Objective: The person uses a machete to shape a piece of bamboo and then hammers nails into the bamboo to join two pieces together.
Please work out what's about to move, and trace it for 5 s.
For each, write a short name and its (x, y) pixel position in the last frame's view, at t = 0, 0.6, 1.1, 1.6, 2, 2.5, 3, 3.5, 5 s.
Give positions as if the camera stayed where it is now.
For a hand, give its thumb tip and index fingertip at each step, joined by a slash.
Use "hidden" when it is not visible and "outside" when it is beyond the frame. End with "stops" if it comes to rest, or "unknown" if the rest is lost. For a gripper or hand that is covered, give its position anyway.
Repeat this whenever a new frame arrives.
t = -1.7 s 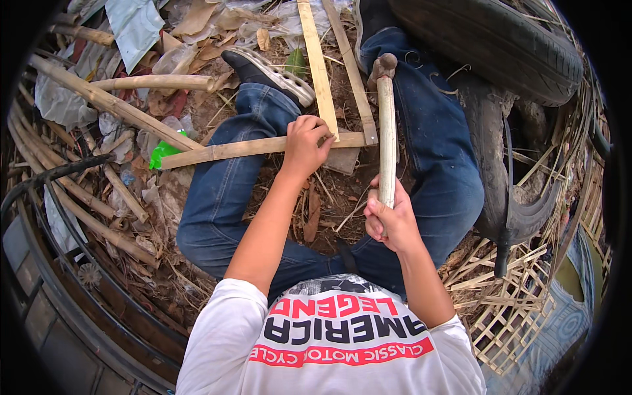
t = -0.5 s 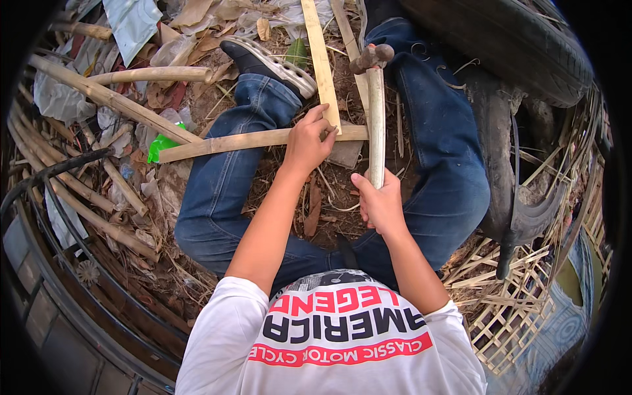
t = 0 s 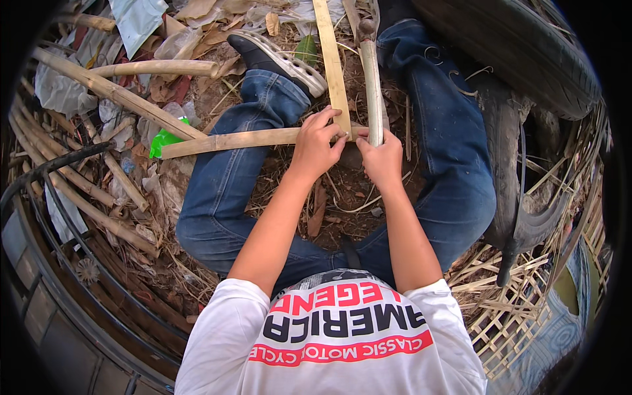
hammer with pale handle: (373, 91) (381, 84) (381, 89) (374, 88) (389, 85) (379, 81) (388, 82) (385, 81) (380, 171)
right hand: (359, 140)/(362, 135) (347, 133)/(355, 132) (343, 128)/(350, 133) (341, 131)/(351, 136) (348, 129)/(357, 134) (345, 128)/(354, 133) (350, 128)/(360, 132) (349, 128)/(359, 131) (379, 228)/(377, 229)

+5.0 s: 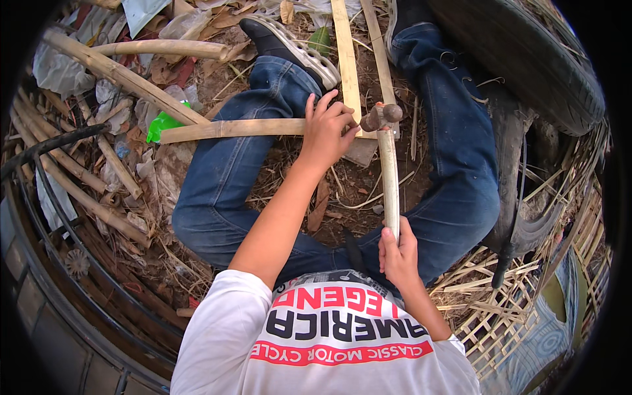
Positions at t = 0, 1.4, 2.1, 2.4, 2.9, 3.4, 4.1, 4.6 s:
hammer with pale handle: (389, 170) (391, 166) (439, 190) (449, 192) (357, 209) (303, 253) (278, 214) (356, 203)
small metal nail: (357, 125) (357, 125) (364, 161) hidden hidden hidden hidden hidden
left hand: (355, 130)/(350, 128) (355, 129)/(350, 127) (362, 163)/(356, 160) (377, 200)/(373, 189) (400, 259)/(393, 256) (335, 265)/(318, 257) (312, 233)/(295, 226) (383, 245)/(369, 244)
right hand: (385, 226)/(381, 227) (390, 220)/(388, 222) (428, 247)/(424, 242) (435, 252)/(430, 245) (368, 283)/(382, 259) (440, 211)/(443, 204) (436, 213)/(439, 210) (405, 285)/(413, 259)

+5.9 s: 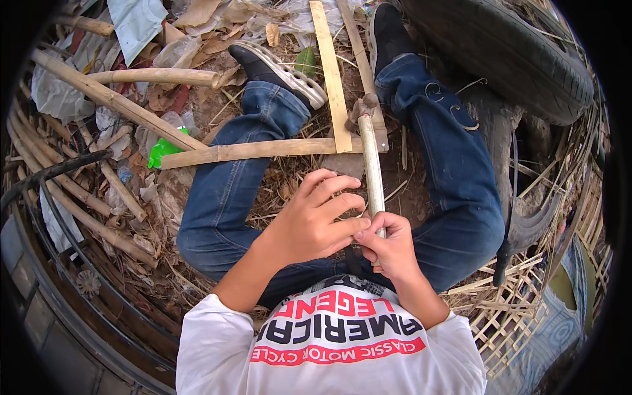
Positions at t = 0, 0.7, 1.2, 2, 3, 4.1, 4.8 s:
hammer with pale handle: (373, 173) (380, 163) (395, 134) (413, 124) (408, 126) (416, 127) (414, 130)
small metal nail: (359, 233) (356, 231) (337, 150) (344, 117) (340, 115) (348, 117) (341, 139)
left hand: (353, 235)/(357, 227) (351, 239)/(354, 229) (337, 157)/(333, 154) (344, 119)/(338, 116) (338, 117)/(334, 112) (348, 122)/(345, 118) (339, 142)/(336, 140)
right hand: (354, 230)/(367, 240) (354, 239)/(359, 240) (361, 205)/(398, 162) (382, 190)/(414, 151) (383, 197)/(414, 152) stops

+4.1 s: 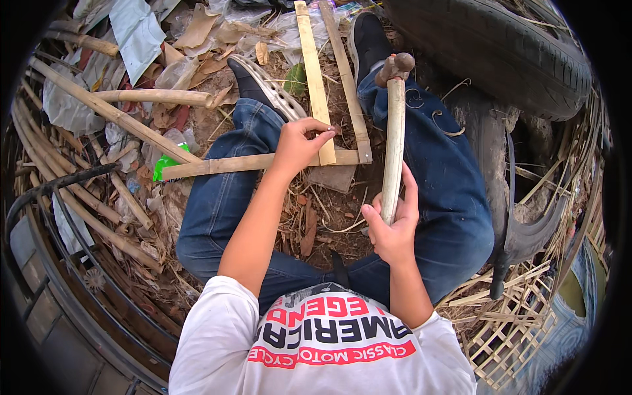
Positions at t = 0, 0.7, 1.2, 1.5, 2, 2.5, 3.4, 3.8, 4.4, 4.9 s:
hammer with pale handle: (395, 136) (393, 139) (390, 140) (389, 155) (355, 194) (359, 191) stops
small metal nail: (333, 129) (329, 152) stops
left hand: (332, 134)/(330, 131) (327, 155)/(323, 152) (328, 155)/(324, 153) stops
right hand: (365, 207)/(398, 165) (364, 208)/(396, 166) (362, 209)/(394, 167) (362, 219)/(378, 191) (355, 245)/(358, 239) (358, 247)/(359, 240) stops

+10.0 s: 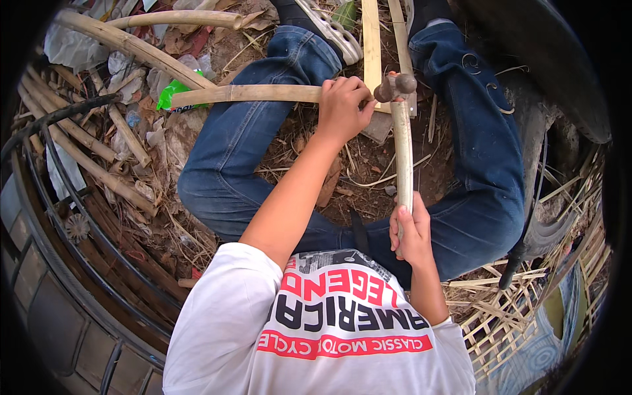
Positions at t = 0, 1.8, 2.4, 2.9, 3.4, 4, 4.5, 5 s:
hammer with pale handle: (403, 144) (455, 152) (442, 155) (429, 152) (425, 150) (404, 153) stops
pale yellow bamboo slat: (371, 39) (378, 33) (379, 29) (378, 28) (376, 29) (373, 27) stops
left hand: (372, 101)/(367, 101) (378, 107)/(373, 92) (377, 106)/(371, 80) (375, 103)/(370, 80) (373, 102)/(367, 99) stops
right hand: (400, 204)/(393, 202) (422, 200)/(419, 198) (408, 195)/(418, 200) (399, 197)/(410, 200) (399, 197)/(405, 192) (397, 188)/(398, 196) stops

